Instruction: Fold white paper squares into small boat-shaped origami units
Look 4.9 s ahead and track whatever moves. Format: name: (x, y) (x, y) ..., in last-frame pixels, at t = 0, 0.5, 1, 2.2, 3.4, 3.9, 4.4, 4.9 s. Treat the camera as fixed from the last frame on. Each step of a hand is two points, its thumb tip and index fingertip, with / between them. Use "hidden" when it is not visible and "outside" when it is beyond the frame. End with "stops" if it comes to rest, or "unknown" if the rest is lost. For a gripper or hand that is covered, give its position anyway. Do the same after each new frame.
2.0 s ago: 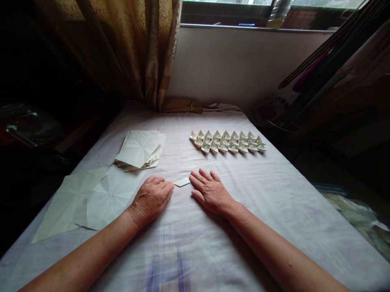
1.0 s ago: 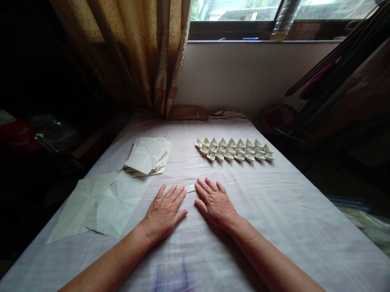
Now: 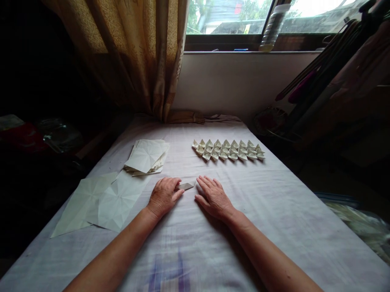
small white origami boat: (186, 187) (193, 190) (194, 189) (196, 186) (199, 158) stops
left hand: (181, 190)/(181, 186) (183, 188)/(186, 189) (189, 191)/(192, 192) (189, 191)/(194, 189) (179, 182)/(182, 172) (180, 183)/(183, 173) stops
right hand: (198, 196)/(197, 180) (198, 185)/(195, 183) (198, 186)/(195, 188) (203, 191)/(201, 188) (201, 160)/(201, 162) (200, 161)/(200, 159) (201, 166)/(200, 160) (200, 160)/(199, 162)

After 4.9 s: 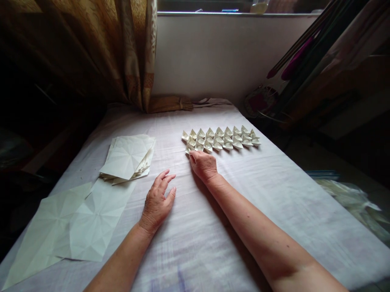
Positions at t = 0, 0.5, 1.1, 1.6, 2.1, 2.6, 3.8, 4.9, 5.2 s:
creased white paper square: (126, 157) (126, 157) (126, 157) (125, 157) (125, 158) (157, 178) (179, 193) (175, 184) (174, 183)
left hand: (172, 188)/(174, 176) (172, 188)/(175, 177) (137, 180)/(132, 169) (129, 179)/(128, 172) (127, 177)/(130, 176) (167, 192)/(169, 192) (170, 197)/(168, 185) (189, 211)/(187, 187) (189, 210)/(186, 186)
right hand: (191, 155)/(191, 157) (194, 163)/(192, 155) (200, 174)/(196, 172) (201, 175)/(196, 172) (201, 174)/(196, 172) (188, 190)/(179, 181) (200, 187)/(200, 194) (193, 178)/(195, 183) (193, 177)/(195, 182)

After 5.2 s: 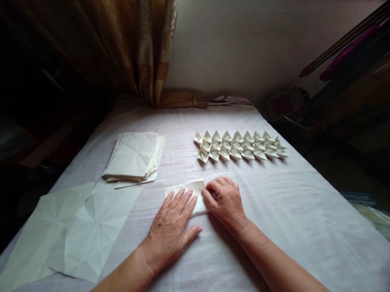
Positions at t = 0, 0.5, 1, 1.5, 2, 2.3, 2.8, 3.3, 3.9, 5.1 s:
left hand: (199, 228)/(197, 198) (199, 228)/(197, 197) (199, 227)/(197, 197) (197, 226)/(197, 197) (198, 226)/(198, 197) (197, 226)/(197, 197) (197, 224)/(197, 197) (196, 224)/(197, 197) (195, 225)/(194, 209) (166, 255)/(175, 225)
right hand: (206, 188)/(207, 194) (205, 188)/(207, 193) (205, 188)/(207, 194) (206, 188)/(206, 183) (206, 188)/(206, 184) (202, 193)/(204, 183) (199, 208)/(203, 180) (212, 205)/(214, 179) (211, 232)/(200, 212) unknown

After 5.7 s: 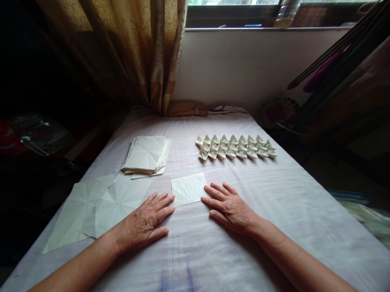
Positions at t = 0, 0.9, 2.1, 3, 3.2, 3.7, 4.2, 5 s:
creased white paper square: (189, 189) (189, 189) (191, 188) (190, 191) (190, 191) (198, 190) (202, 206) (196, 197)
left hand: (166, 231)/(175, 210) (168, 229)/(177, 211) (196, 198)/(197, 202) (203, 197)/(204, 200) (202, 198)/(204, 201) (204, 199)/(206, 202) (190, 221)/(199, 221) (184, 203)/(186, 188)
right hand: (210, 212)/(201, 199) (211, 219)/(201, 199) (219, 208)/(211, 198) (222, 205)/(213, 197) (222, 205)/(213, 197) (224, 203)/(216, 189) (220, 206)/(210, 197) (208, 200)/(210, 205)

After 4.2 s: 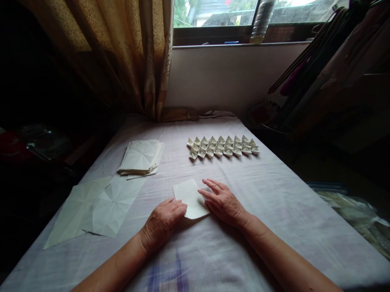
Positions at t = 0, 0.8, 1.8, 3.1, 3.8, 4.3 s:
creased white paper square: (191, 200) (186, 193) stops
left hand: (179, 212)/(187, 212) (174, 198)/(176, 184) (188, 213)/(192, 197) (182, 201)/(186, 201) (175, 193)/(178, 194) (172, 185)/(174, 185)
right hand: (208, 200)/(199, 192) (197, 195)/(199, 199) (198, 193)/(201, 199) (191, 200)/(197, 193) (201, 197)/(204, 193) (201, 198)/(204, 193)

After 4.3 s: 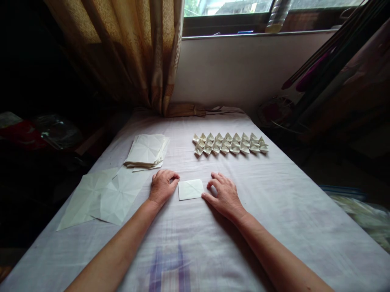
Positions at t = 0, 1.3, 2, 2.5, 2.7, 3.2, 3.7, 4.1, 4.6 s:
left hand: (176, 179)/(179, 179) (181, 204)/(183, 188) (181, 205)/(184, 189) (176, 214)/(183, 199) (177, 217)/(183, 201) (181, 201)/(183, 189) (184, 197)/(181, 181) (182, 197)/(180, 186) (177, 191)/(175, 194)
right hand: (204, 193)/(208, 189) (205, 193)/(208, 188) (188, 213)/(181, 201) (205, 208)/(197, 198) (205, 208)/(197, 199) (205, 208)/(197, 199) (202, 197)/(196, 196) (197, 199)/(193, 195) (192, 208)/(189, 200)

